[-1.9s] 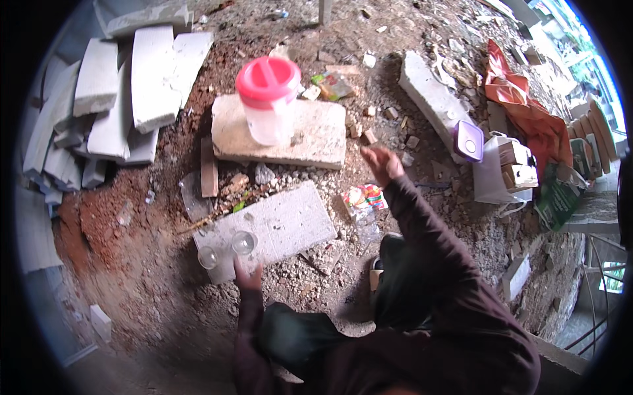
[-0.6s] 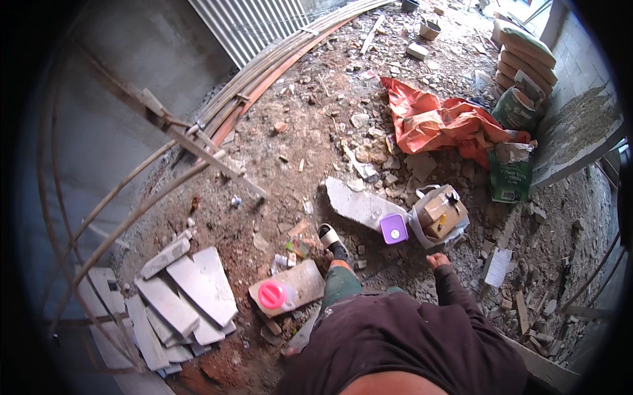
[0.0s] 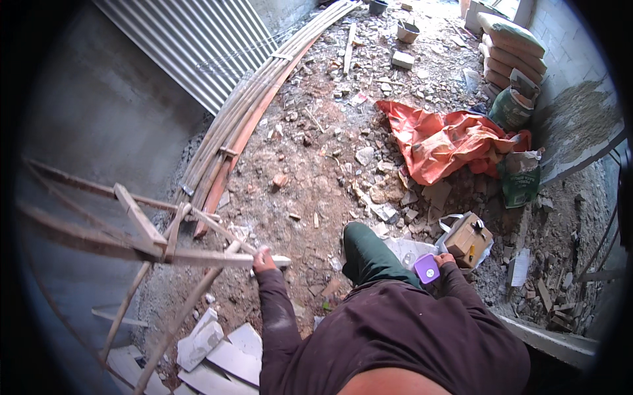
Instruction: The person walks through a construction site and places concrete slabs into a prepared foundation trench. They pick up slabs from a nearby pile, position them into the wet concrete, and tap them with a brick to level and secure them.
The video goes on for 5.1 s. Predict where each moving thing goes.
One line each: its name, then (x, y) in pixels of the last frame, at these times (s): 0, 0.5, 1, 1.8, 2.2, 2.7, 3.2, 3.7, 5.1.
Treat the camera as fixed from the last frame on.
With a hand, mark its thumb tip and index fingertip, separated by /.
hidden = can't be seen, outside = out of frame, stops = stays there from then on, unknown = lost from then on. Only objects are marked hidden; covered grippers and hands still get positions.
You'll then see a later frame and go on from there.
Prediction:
left hand: (264, 256)/(268, 251) (279, 235)/(282, 238) (255, 176)/(256, 180) (301, 75)/(298, 79) (319, 66)/(316, 68) (384, 11)/(383, 13) (390, 24)/(387, 28) (398, 30)/(396, 31) (421, 9)/(419, 10)
right hand: (434, 258)/(438, 260) (388, 171)/(391, 169) (367, 115)/(371, 121) (409, 78)/(413, 84) (418, 54)/(420, 59) (430, 71)/(428, 74) (475, 42)/(475, 44) (461, 25)/(461, 28) (450, 1)/(452, 3)

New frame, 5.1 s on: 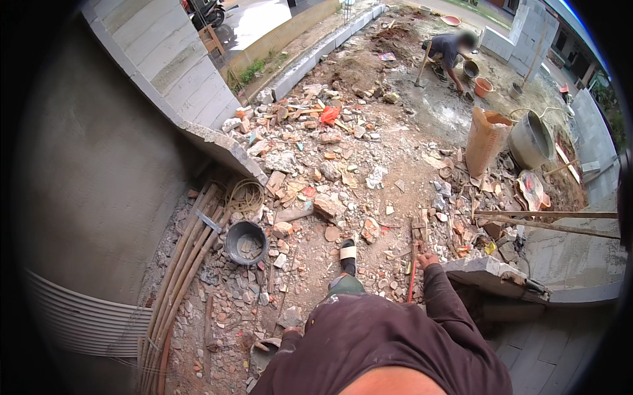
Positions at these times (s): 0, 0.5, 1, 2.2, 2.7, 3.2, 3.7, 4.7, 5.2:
left hand: (298, 335)/(297, 333) (293, 188)/(291, 189) (331, 217)/(325, 220) (377, 80)/(375, 82) (368, 112)/(364, 114) (362, 80)/(359, 84) (383, 90)/(379, 94) (336, 45)/(335, 47) (350, 54)/(348, 57)
right hand: (415, 259)/(417, 262) (431, 266)/(429, 270) (455, 187)/(456, 193) (451, 158)/(452, 163) (461, 119)/(463, 125) (443, 113)/(445, 115) (449, 98)/(450, 100) (389, 43)/(391, 45) (370, 27)/(372, 29)

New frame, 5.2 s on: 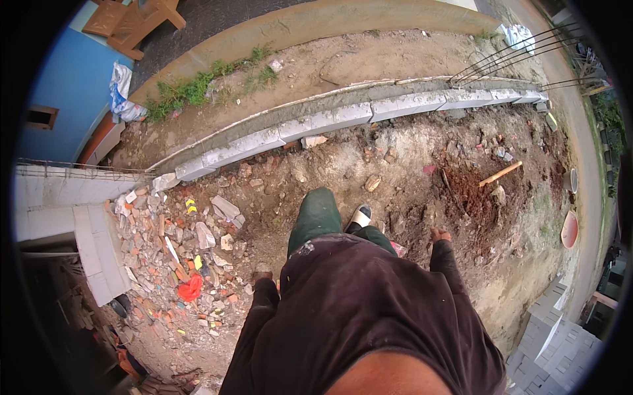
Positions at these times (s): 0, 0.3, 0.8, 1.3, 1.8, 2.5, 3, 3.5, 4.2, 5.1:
left hand: (272, 277)/(269, 276) (297, 261)/(297, 261) (277, 208)/(280, 213) (309, 220)/(309, 226) (293, 197)/(294, 203) (333, 244)/(334, 246) (321, 260)/(322, 262) (236, 244)/(240, 246) (213, 251)/(215, 255) (161, 188)/(162, 195)
right hand: (431, 230)/(432, 232) (438, 169)/(439, 172) (431, 135)/(436, 140) (401, 95)/(405, 100) (424, 126)/(429, 131) (380, 99)/(385, 102) (376, 120)/(380, 116) (278, 133)/(286, 129) (199, 175)/(206, 173) (201, 179)/(204, 165)

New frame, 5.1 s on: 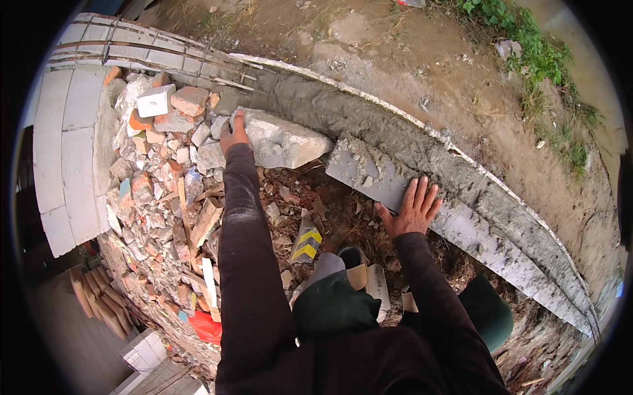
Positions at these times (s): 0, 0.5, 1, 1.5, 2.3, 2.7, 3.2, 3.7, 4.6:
left hand: (237, 112)/(229, 121) (225, 116)/(226, 123) (228, 108)/(227, 121) (227, 107)/(225, 125) (227, 107)/(226, 126) (227, 108)/(228, 126) (226, 108)/(228, 125) (231, 107)/(233, 122) (375, 148)/(368, 137)
right hand: (382, 205)/(419, 181) (414, 216)/(432, 197) (442, 246)/(444, 245) (437, 246)/(434, 250) (426, 239)/(423, 239) (451, 244)/(446, 250) (415, 264)/(416, 269) (474, 194)/(484, 193) (402, 212)/(431, 172)

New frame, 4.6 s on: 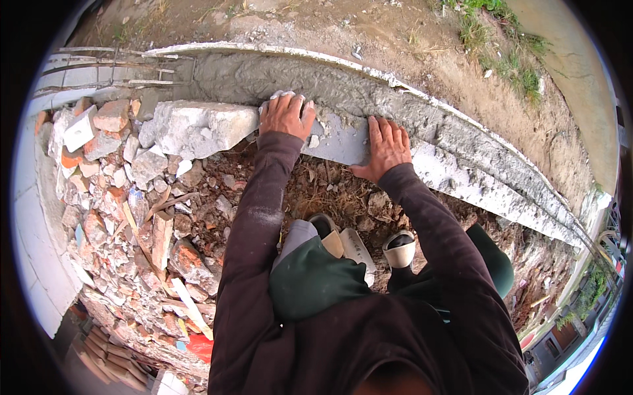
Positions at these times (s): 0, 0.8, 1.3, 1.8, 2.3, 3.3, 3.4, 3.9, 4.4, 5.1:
large pale grey concrete chunk: (203, 128) (203, 128) (203, 128) (220, 122) (216, 121) (217, 133) (213, 129) (214, 127) (200, 127) (200, 127)
left hand: (310, 108)/(299, 99) (306, 108)/(298, 99) (291, 116)/(284, 104) (166, 105)/(159, 111) (165, 101)/(159, 114) (158, 112)/(157, 127) (157, 109)/(157, 125) (159, 110)/(159, 124) (189, 253)/(174, 258) (195, 252)/(179, 258)
right hand: (357, 167)/(377, 118) (358, 170)/(375, 119) (358, 173)/(374, 120) (358, 168)/(376, 115) (354, 168)/(376, 116) (356, 172)/(375, 122) (354, 169)/(373, 118) (356, 167)/(376, 117) (359, 164)/(378, 112) (278, 158)/(274, 86)

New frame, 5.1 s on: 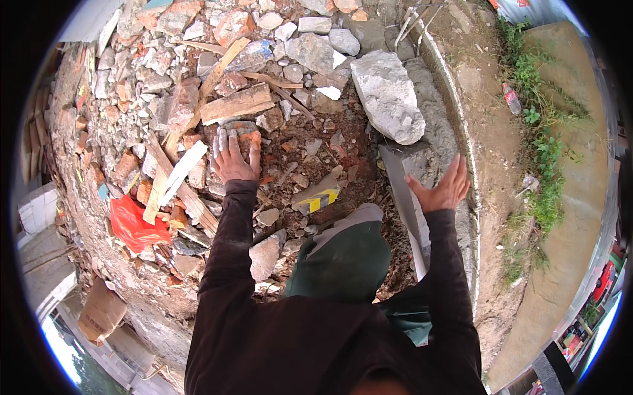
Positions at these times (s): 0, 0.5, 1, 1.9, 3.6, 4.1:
large pale grey concrete chunk: (388, 96) (387, 95) (397, 93) (222, 15) (240, 1) (240, 1)
reddish mortar-covered brick chunk: (184, 103) (184, 103) (184, 103) (184, 103) (185, 102) (383, 189)
right hand: (408, 177)/(460, 153) (374, 98)/(410, 59) (393, 85)/(428, 44) outside (436, 219)/(454, 211) (409, 207)/(419, 181)

